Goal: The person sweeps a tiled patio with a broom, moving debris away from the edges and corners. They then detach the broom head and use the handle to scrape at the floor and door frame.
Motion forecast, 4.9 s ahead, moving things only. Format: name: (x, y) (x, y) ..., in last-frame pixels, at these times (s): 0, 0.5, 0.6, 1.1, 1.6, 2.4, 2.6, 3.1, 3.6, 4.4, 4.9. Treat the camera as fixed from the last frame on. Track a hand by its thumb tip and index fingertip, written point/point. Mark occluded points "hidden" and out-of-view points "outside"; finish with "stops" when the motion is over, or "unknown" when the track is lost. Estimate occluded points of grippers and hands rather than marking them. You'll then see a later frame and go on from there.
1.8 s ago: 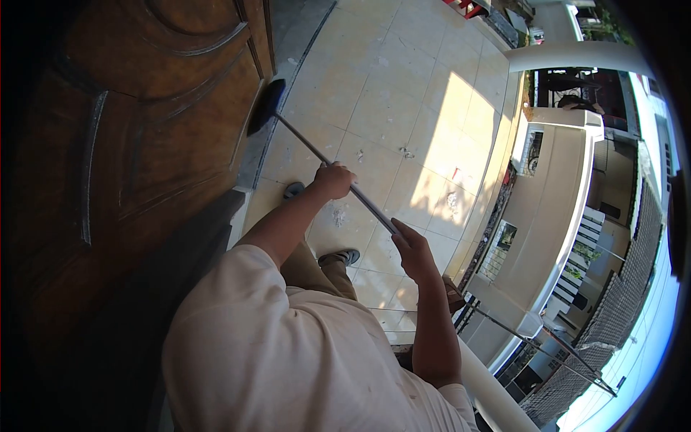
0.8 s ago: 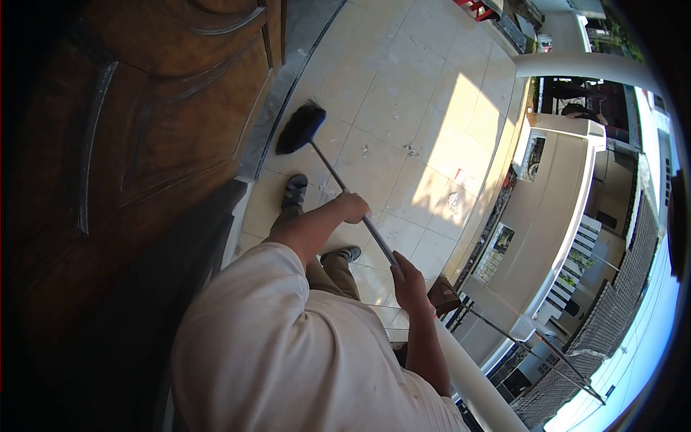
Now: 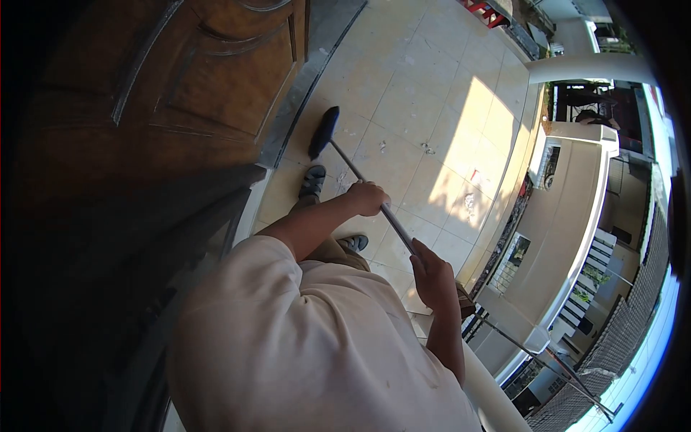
blue broom with metal handle: (354, 170) (367, 210) (384, 221) (378, 195) (412, 250) (423, 250) (444, 239) (467, 255) (417, 282) (423, 241) (446, 309)
left hand: (379, 206)/(384, 207) (380, 233)/(386, 230) (392, 245)/(397, 245) (380, 213)/(384, 209) (416, 278)/(417, 278) (427, 264)/(434, 261) (447, 256)/(452, 255) (455, 276)/(458, 280) (372, 320)/(370, 312) (376, 268)/(374, 261) (399, 316)/(403, 301)
right hand: (413, 258)/(416, 241) (414, 285)/(415, 271) (425, 296)/(428, 284) (421, 272)/(420, 261) (448, 324)/(447, 318) (467, 308)/(468, 304) (477, 308)/(480, 303) (477, 335)/(483, 333) (415, 357)/(416, 357) (395, 329)/(392, 328) (427, 363)/(431, 359)

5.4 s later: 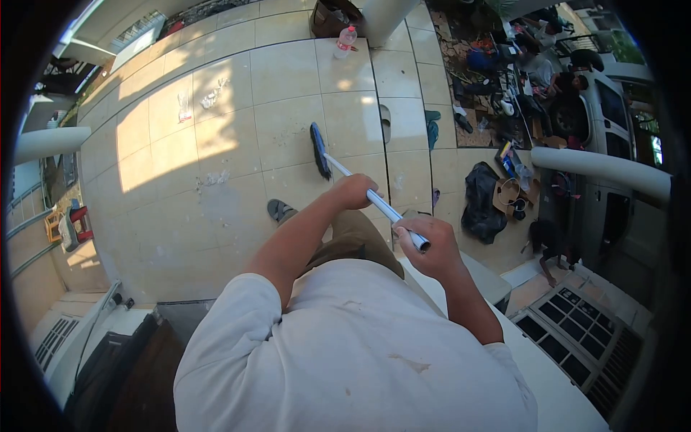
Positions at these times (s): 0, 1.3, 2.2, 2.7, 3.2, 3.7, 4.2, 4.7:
blue broom with metal handle: (344, 171) (252, 83) (201, 11) (164, 56) outside (320, 78) (312, 147) (333, 198)
left hand: (381, 197)/(366, 197) (303, 97)/(294, 109) (236, 16)/(231, 29) (208, 52)/(205, 66) (294, 13)/(280, 27) (336, 86)/(335, 88) (337, 177)/(340, 173) (372, 208)/(374, 206)
right hand: (402, 230)/(400, 227) (342, 61)/(338, 62) outside (189, 5)/(198, 4) outside (476, 138)/(478, 130) (360, 217)/(350, 180) (428, 240)/(427, 231)

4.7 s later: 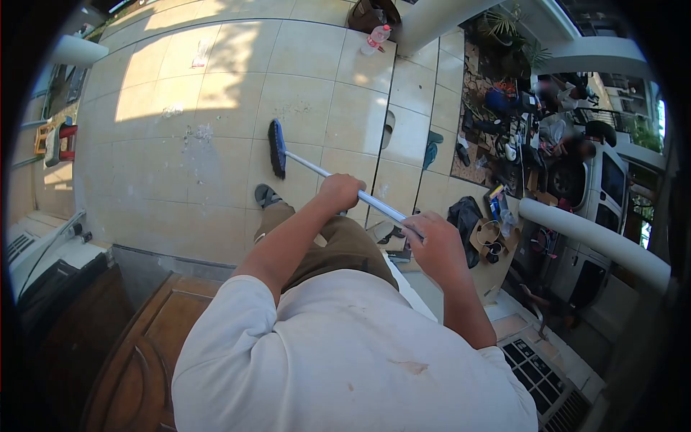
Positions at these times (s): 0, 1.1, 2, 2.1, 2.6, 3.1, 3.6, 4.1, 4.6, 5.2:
blue broom with metal handle: (316, 168) (221, 211) (173, 225) (167, 223) (216, 137) (160, 124) (132, 115) (143, 46) outside (127, 6)
left hand: (353, 195)/(355, 195) (264, 232)/(270, 231) (212, 233)/(218, 232) (210, 229)/(217, 228) (263, 156)/(268, 157) (209, 134)/(216, 135) (169, 125)/(174, 123) (191, 47)/(202, 44) outside outside
right hand: (406, 235)/(407, 225) (244, 283)/(243, 278) (204, 264)/(203, 261) (205, 257)/(203, 253) (244, 176)/(240, 174) (212, 102)/(208, 101) (139, 107)/(141, 110) (159, 16)/(166, 7) outside outside

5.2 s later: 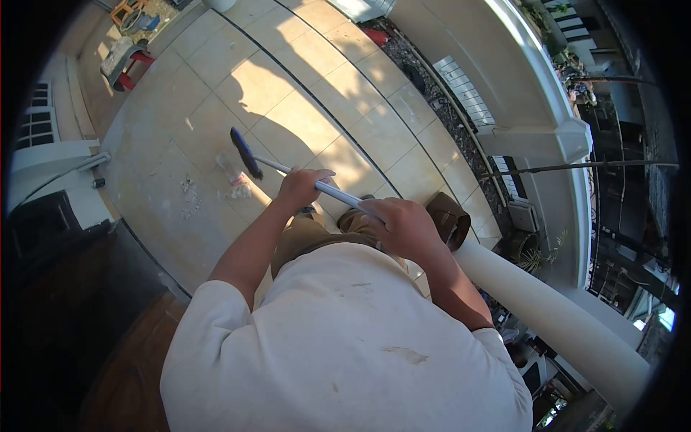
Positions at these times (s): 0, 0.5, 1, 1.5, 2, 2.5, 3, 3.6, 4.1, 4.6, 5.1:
blue broom with metal handle: (281, 167) (259, 204) (253, 241) (162, 197) (155, 193) (99, 170) (152, 276) (148, 256) (144, 298) (153, 283) (112, 234)
left hand: (325, 181)/(329, 174) (301, 159)/(299, 154) (264, 193)/(258, 188) (173, 152)/(171, 145) (174, 156)/(174, 157) (117, 130)/(118, 124) (161, 232)/(157, 226) (145, 215)/(142, 208) (133, 256)/(129, 254) (156, 249)/(151, 243) (117, 194)/(116, 186)
right hand: (367, 221)/(368, 209) (352, 162)/(343, 151) (241, 170)/(238, 172) (128, 144)/(126, 148) (116, 131)/(116, 138) (64, 115)/(62, 117) (92, 212)/(97, 216) (105, 233)/(105, 230) (92, 271)/(94, 270) (120, 260)/(123, 258) (76, 205)/(77, 207)

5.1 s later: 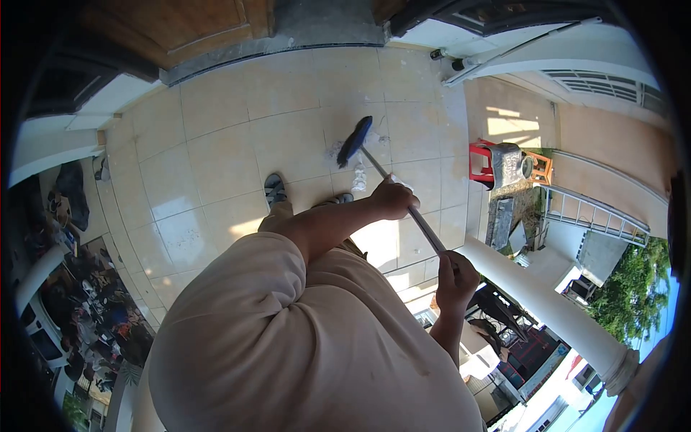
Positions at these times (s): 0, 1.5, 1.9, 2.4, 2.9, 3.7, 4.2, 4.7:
blue broom with metal handle: (379, 168) (279, 18) (294, 41) (305, 23) (303, 55) (420, 148) (391, 186) (464, 178)
left hand: (401, 207)/(407, 209) (302, 59)/(308, 62) (328, 80)/(333, 85) (315, 61)/(325, 66) (327, 104)/(335, 107) (421, 192)/(424, 195) (399, 214)/(406, 214) (462, 211)/(468, 211)
right hand: (444, 256)/(443, 252) (313, 35)/(319, 31) (359, 59)/(362, 56) (323, 52)/(332, 47) (353, 93)/(358, 83) (461, 230)/(464, 222) (444, 244)/(444, 234) (494, 251)/(497, 242)

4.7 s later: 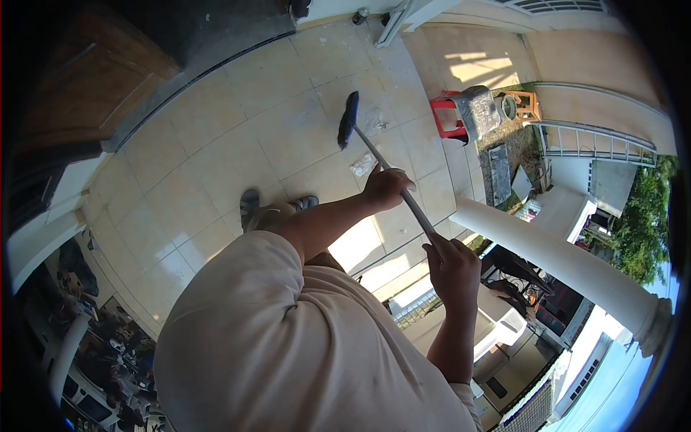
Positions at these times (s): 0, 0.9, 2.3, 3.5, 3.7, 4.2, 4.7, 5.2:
blue broom with metal handle: (377, 154) (407, 118) (430, 174) (503, 119) (461, 115) (475, 99) (488, 92) (481, 63)
left hand: (399, 193)/(408, 190) (416, 159)/(423, 162) (448, 188)/(451, 186) (500, 134)/(502, 129) (464, 131)/(467, 127) (484, 122)/(487, 122) (507, 126)/(499, 120) (480, 82)/(467, 84)
right hand: (430, 247)/(433, 234) (457, 173)/(460, 167) (499, 215)/(497, 206) (553, 158)/(551, 151) (525, 150)/(520, 140) (534, 134)/(532, 130) (555, 136)/(552, 130) (537, 91)/(529, 86)

